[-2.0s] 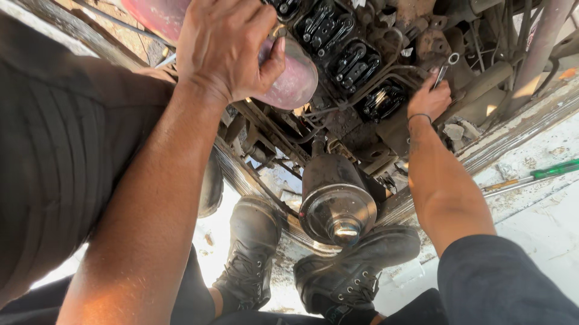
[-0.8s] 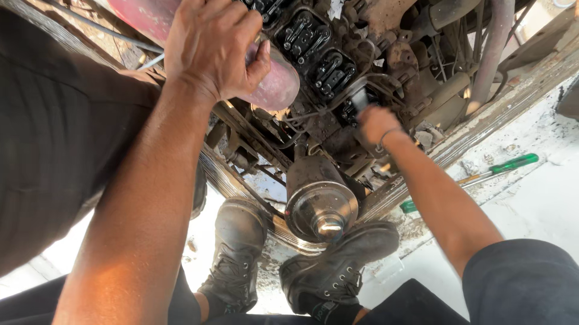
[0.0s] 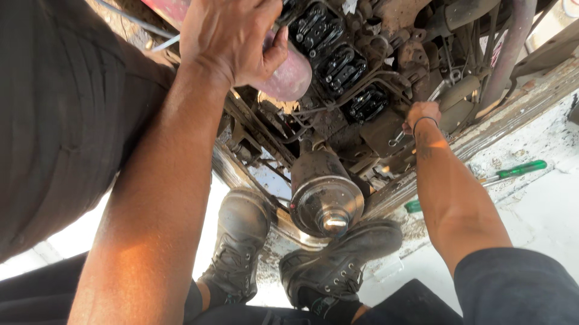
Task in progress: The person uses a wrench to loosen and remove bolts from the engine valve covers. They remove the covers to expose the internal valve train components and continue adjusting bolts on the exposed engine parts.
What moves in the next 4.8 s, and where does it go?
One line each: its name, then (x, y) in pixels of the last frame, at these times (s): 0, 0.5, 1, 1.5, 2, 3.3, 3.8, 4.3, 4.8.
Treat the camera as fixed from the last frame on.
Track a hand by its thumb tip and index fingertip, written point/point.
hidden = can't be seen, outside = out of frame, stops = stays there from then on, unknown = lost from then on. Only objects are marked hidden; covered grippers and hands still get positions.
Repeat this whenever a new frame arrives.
small silver ring wrench: (423, 107) (418, 102) (358, 127) (424, 109) (368, 151) (365, 125) (403, 100) (426, 109) (371, 149)
left hand: (277, 31)/(260, 20) (279, 36)/(257, 18) (277, 34)/(265, 24) (280, 35)/(262, 23) (283, 36)/(272, 22) (279, 32)/(270, 20) (273, 34)/(263, 24) (278, 37)/(268, 27) (279, 35)/(261, 20)
right hand: (417, 106)/(413, 113) (405, 114)/(407, 118) (363, 138)/(357, 135) (413, 96)/(413, 96) (352, 151)/(351, 147) (370, 129)/(375, 129) (391, 116)/(390, 108) (409, 114)/(410, 111) (365, 152)/(362, 149)

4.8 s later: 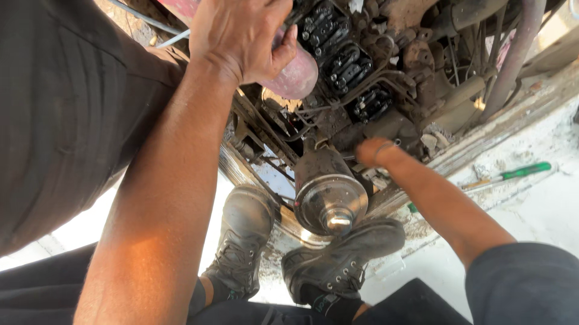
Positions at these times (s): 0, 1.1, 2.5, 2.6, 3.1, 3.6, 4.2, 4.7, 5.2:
small silver ring wrench: (373, 150) (361, 153) hidden hidden hidden hidden hidden hidden hidden
left hand: (286, 33)/(269, 18) (288, 30)/(273, 14) (300, 38)/(279, 22) (301, 37)/(280, 24) (305, 31)/(284, 21) stops
right hand: (367, 153)/(364, 150) (366, 152)/(366, 149) (421, 141)/(417, 149) (416, 142)/(413, 151) (408, 147)/(407, 157) (406, 147)/(407, 158) (403, 146)/(406, 158) (399, 144)/(404, 157) (412, 155)/(411, 162)

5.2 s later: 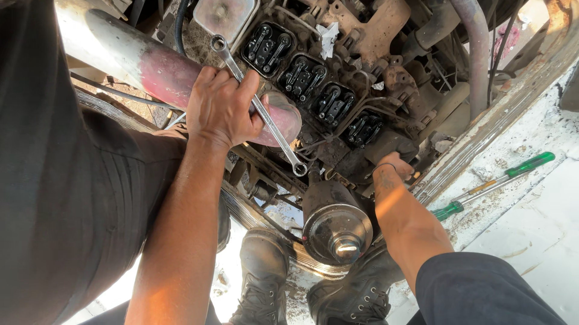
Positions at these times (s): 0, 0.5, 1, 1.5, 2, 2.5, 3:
right hand: (413, 164)/(415, 171) (404, 161)/(408, 167) (403, 161)/(408, 167) (402, 162)/(408, 168) (401, 163)/(409, 168) (401, 162)/(410, 168) (391, 161)/(402, 162)

